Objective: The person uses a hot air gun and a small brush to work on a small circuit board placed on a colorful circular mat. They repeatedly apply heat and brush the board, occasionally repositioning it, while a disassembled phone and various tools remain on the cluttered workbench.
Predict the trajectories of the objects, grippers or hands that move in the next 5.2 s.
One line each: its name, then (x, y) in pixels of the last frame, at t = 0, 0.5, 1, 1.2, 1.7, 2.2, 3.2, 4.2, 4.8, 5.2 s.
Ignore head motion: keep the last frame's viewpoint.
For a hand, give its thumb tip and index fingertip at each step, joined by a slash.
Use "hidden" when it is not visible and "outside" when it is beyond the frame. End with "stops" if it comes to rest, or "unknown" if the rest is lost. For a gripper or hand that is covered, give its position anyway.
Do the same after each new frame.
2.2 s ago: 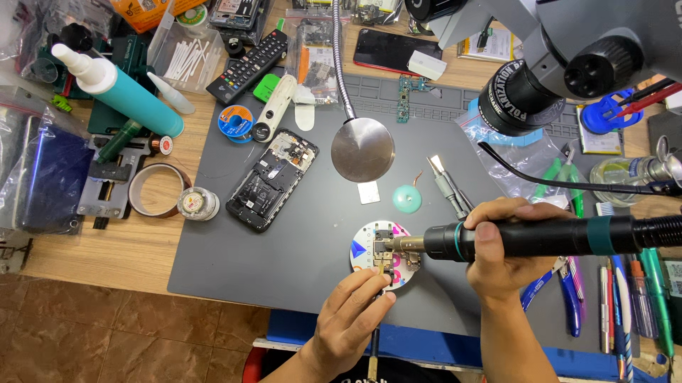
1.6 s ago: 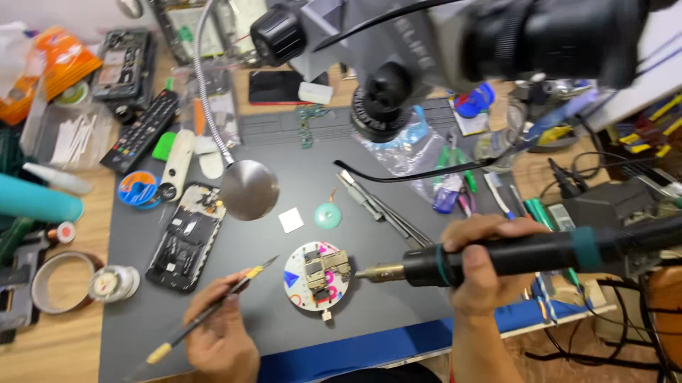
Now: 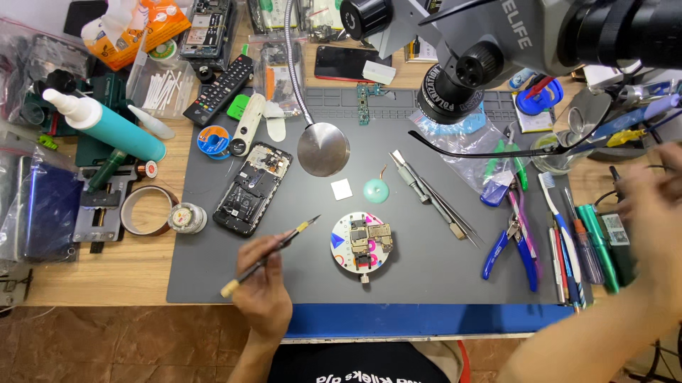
thin black brush tool with gold ends: (266, 259) (472, 248) (434, 243) (416, 250) (400, 264) (396, 265) (393, 272) (390, 269) (403, 254) (417, 263)
colorful round holder with circuit board: (360, 243) (360, 243) (345, 229) (341, 229) (334, 221) (333, 222) (336, 224) (336, 224) (338, 226) (353, 228)
left hand: (274, 255)/(276, 241) (401, 273)/(330, 218) (342, 265)/(329, 200) (348, 261)/(318, 199) (342, 255)/(311, 193) (317, 238)/(307, 194) (316, 242)/(307, 196) (317, 242)/(312, 198) (374, 241)/(320, 199) (369, 256)/(334, 193)
right hand: (633, 167)/(652, 148) (439, 227)/(430, 208) (398, 230)/(390, 220) (381, 236)/(381, 221) (367, 239)/(366, 230) (363, 236)/(363, 233) (364, 242)/(363, 241) (361, 240)/(361, 238) (383, 229)/(385, 214) (389, 241)/(387, 231)

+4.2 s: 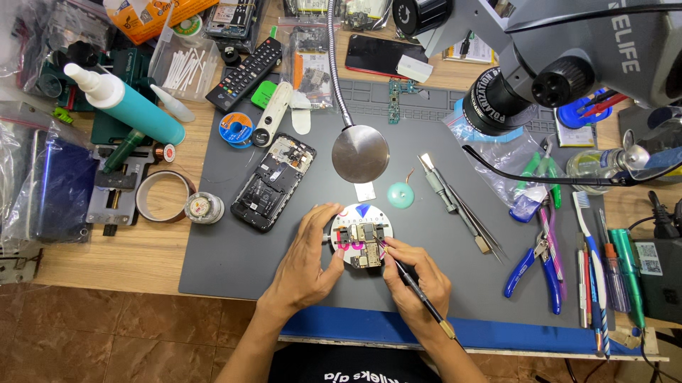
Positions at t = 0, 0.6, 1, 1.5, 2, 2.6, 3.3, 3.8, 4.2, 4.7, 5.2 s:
thin black brush tool with gold ends: (416, 289) (430, 275) (444, 286) (432, 294) (429, 294) (430, 299) (427, 299) (425, 296) (427, 298) (433, 298) (427, 292)
colorful round holder with circuit board: (362, 236) (362, 237) (378, 240) (372, 240) (372, 239) (372, 239) (372, 239) (372, 239) (372, 239) (372, 238) (374, 234)
left hand: (340, 252)/(339, 207) (398, 255)/(348, 209) (390, 270)/(362, 203) (379, 271)/(349, 211) (377, 270)/(349, 211) (376, 270)/(351, 211) stops
right hand: (387, 256)/(388, 253) (411, 246)/(414, 231) (416, 259)/(414, 248) (402, 269)/(400, 262) (398, 268)/(398, 262) (400, 269)/(398, 262) (396, 269)/(395, 263) (396, 269)/(395, 263) (396, 270)/(395, 264) (401, 269)/(399, 267) (398, 263)/(395, 255)

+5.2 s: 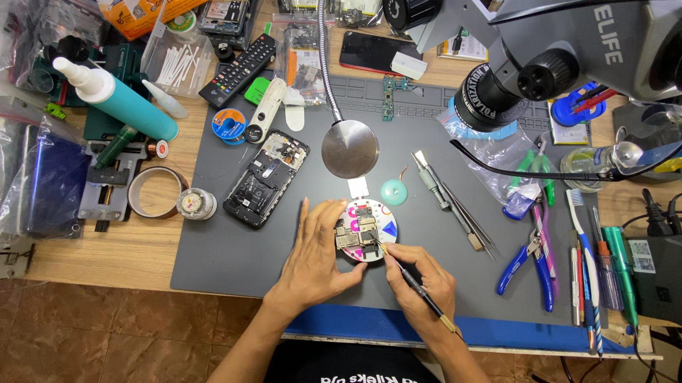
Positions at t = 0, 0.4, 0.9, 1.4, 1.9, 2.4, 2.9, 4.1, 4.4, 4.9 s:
thin black brush tool with gold ends: (418, 288) (417, 287) (411, 288) (403, 298) stops

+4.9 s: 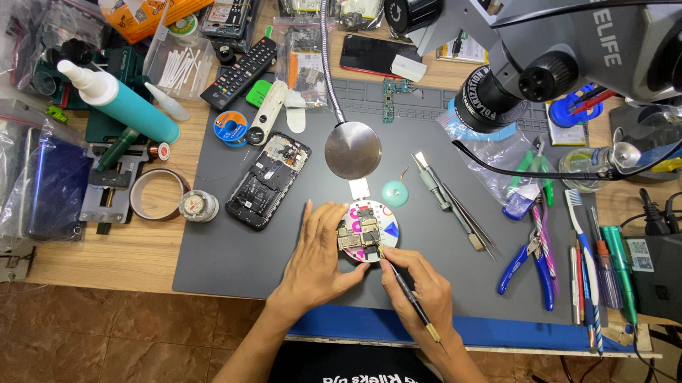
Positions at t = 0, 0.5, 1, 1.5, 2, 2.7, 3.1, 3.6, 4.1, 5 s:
thin black brush tool with gold ends: (409, 295) (409, 298) (409, 292) (407, 293) (406, 298) (417, 281) (453, 276) (434, 279) (413, 268) (403, 265)
small teal solder wick spool: (394, 194) (394, 194) (394, 194) (394, 194) (394, 194) (394, 194) (394, 194) (412, 198) stops
left hand: (367, 263)/(347, 208) (367, 264)/(347, 209) (366, 264)/(347, 208) (366, 264)/(347, 208) (367, 265)/(346, 208) (366, 265)/(345, 209) (391, 256)/(344, 207) (383, 257)/(353, 195) (371, 253)/(338, 184) (368, 253)/(340, 187)
right hand: (385, 265)/(384, 256) (384, 268)/(383, 258) (384, 264)/(382, 253) (383, 264)/(381, 253) (382, 266)/(381, 257) (386, 260)/(382, 261) (419, 246)/(414, 237) (402, 254)/(401, 240) (382, 242)/(383, 231) (377, 240)/(375, 229)

